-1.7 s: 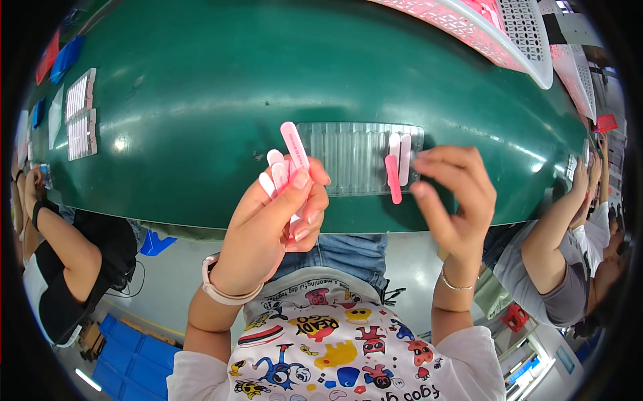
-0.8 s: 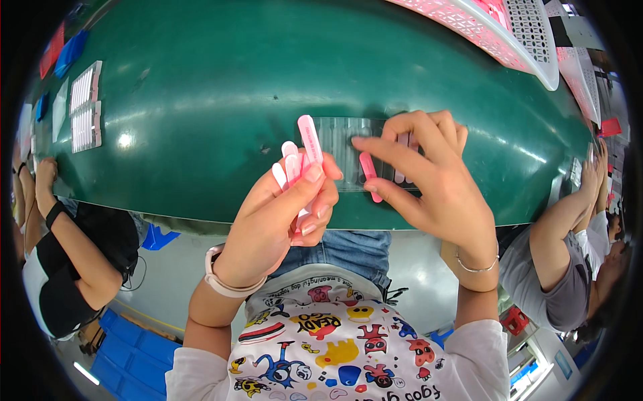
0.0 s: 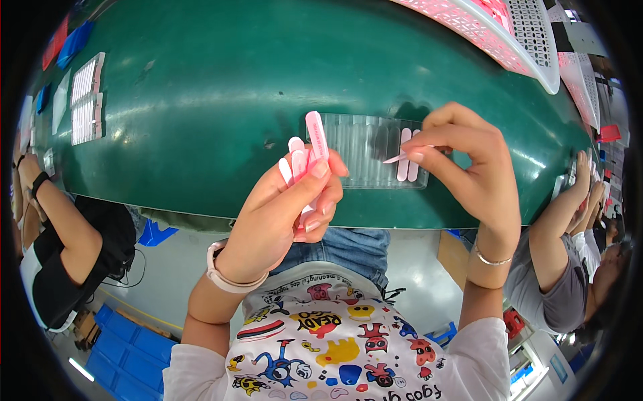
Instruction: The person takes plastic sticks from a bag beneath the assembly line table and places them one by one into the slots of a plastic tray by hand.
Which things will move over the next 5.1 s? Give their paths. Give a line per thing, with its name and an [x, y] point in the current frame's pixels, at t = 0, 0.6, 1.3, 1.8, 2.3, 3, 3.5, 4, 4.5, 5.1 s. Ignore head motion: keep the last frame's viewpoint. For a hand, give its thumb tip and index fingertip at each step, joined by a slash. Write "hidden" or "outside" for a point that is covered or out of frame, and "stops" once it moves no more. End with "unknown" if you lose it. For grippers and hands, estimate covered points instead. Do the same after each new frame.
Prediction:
bunch of pink and white sticks: [304, 160] [314, 162] [338, 205] [324, 197] [290, 181] [290, 179] [304, 188] [299, 181] [319, 199] [297, 187]
pink and white plastic stick: [403, 156] [394, 154] [387, 158] stops
pink and white plastic stick: hidden hidden [384, 162] [368, 158] stops
pink and white plastic stick: hidden hidden hidden hidden [371, 200] [375, 150] [359, 162] stops
pink and white plastic stick: hidden hidden hidden hidden hidden hidden [335, 207] [370, 148] [344, 154] [344, 154]
left hand: [321, 157]/[343, 173] [328, 165]/[347, 183] [357, 217]/[384, 202] [352, 208]/[356, 202] [298, 164]/[335, 169] [308, 190]/[325, 180] [328, 207]/[346, 194] [317, 200]/[332, 199] [337, 215]/[349, 212] [312, 196]/[322, 202]
right hand: [416, 154]/[411, 140] [403, 137]/[405, 96] [394, 136]/[404, 124] [374, 198]/[380, 167] [393, 222]/[391, 221] [389, 140]/[396, 114] [351, 199]/[343, 182] [387, 136]/[391, 137] [338, 160]/[334, 134] [381, 73]/[373, 61]

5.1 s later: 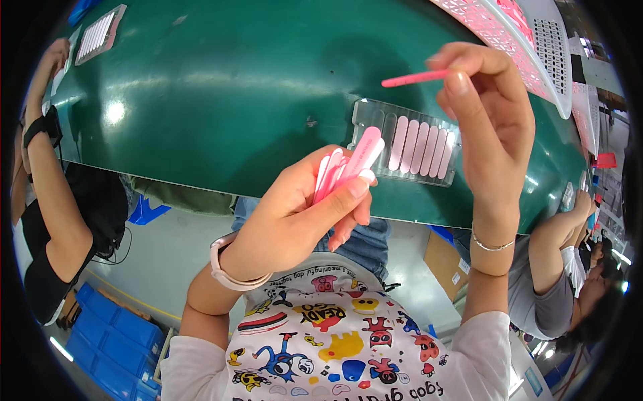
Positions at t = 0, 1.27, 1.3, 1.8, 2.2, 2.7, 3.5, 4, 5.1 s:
bunch of pink and white sticks: [345, 170] [320, 158] [321, 159] [326, 161] [331, 167] [340, 185] [304, 191] [259, 185] [117, 146]
pink and white plastic stick: [416, 77] [396, 208] [395, 209] [390, 176] [385, 143] [384, 145] [384, 148] hidden hidden
pink and white plastic stick: hidden hidden hidden hidden hidden [369, 168] [373, 139] [375, 131] [385, 139]
left hand: [364, 180]/[366, 189] [336, 164]/[347, 170] [335, 164]/[347, 170] [340, 165]/[347, 172] [344, 174]/[350, 182] [353, 185]/[363, 196] [324, 193]/[326, 203] [274, 183]/[277, 198] [119, 146]/[133, 147]
right hand: [459, 77]/[452, 64] [407, 228]/[416, 212] [402, 228]/[409, 212] [410, 156]/[406, 129] [396, 128]/[405, 101] [380, 178]/[360, 172] [388, 122]/[386, 112] [387, 134]/[391, 80] [392, 182]/[400, 106]

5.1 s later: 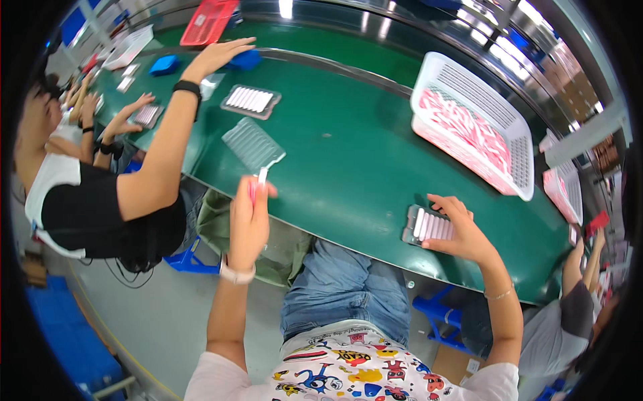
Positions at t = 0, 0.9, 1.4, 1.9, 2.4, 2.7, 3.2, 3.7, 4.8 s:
bunch of pink and white sticks: [257, 185] [227, 148] [304, 220] [360, 226] [407, 237] [413, 241] [415, 229] [412, 252] [395, 237]
clear slotted plastic tray: [431, 229] [428, 223] [344, 129] stops
clear slotted plastic tray: [253, 145] [254, 156] [321, 186] [410, 232] [418, 231] stops
pink and white plastic stick: hidden [430, 223] [342, 127] stops
pink and white plastic stick: hidden [425, 222] [335, 127] stops
pink and white plastic stick: hidden [419, 221] [329, 127] stops
pink and white plastic stick: [418, 224] [413, 221] [323, 127] stops
pink and white plastic stick: hidden hidden hidden hidden [419, 243] [426, 247] [432, 258] [432, 243] [434, 246]
left hand: [263, 185]/[266, 193] [231, 148]/[226, 146] [303, 223]/[300, 213] [365, 225]/[370, 229] [414, 237]/[422, 242] [421, 242]/[426, 246] [426, 232]/[433, 238] [426, 256]/[423, 255] [403, 240]/[412, 238]
right hand: [422, 248]/[425, 208] [428, 249]/[438, 211] [327, 206]/[321, 154] [393, 254]/[409, 215] [421, 243]/[424, 231] [431, 248]/[436, 239] [439, 267]/[442, 261] [440, 238]/[448, 223] [441, 265]/[443, 253]

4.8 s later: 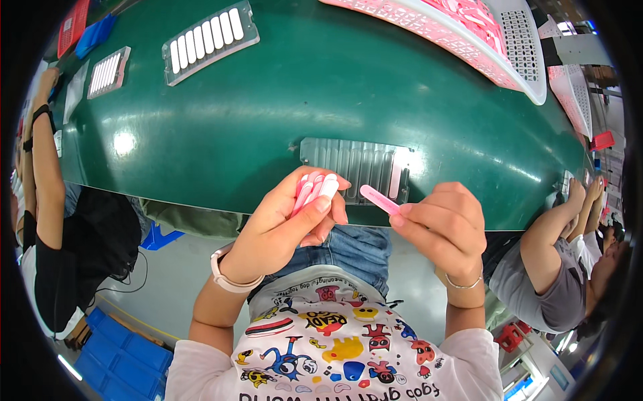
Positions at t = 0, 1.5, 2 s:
bunch of pink and white sticks: [313, 190] [334, 196] [327, 201]
pink and white plastic stick: [383, 202] [385, 179] [385, 177]
left hand: [326, 197]/[346, 185] [330, 190]/[354, 191] [349, 208]/[354, 201]
right hand: [399, 227]/[399, 216] [394, 166]/[398, 143] [398, 162]/[403, 143]

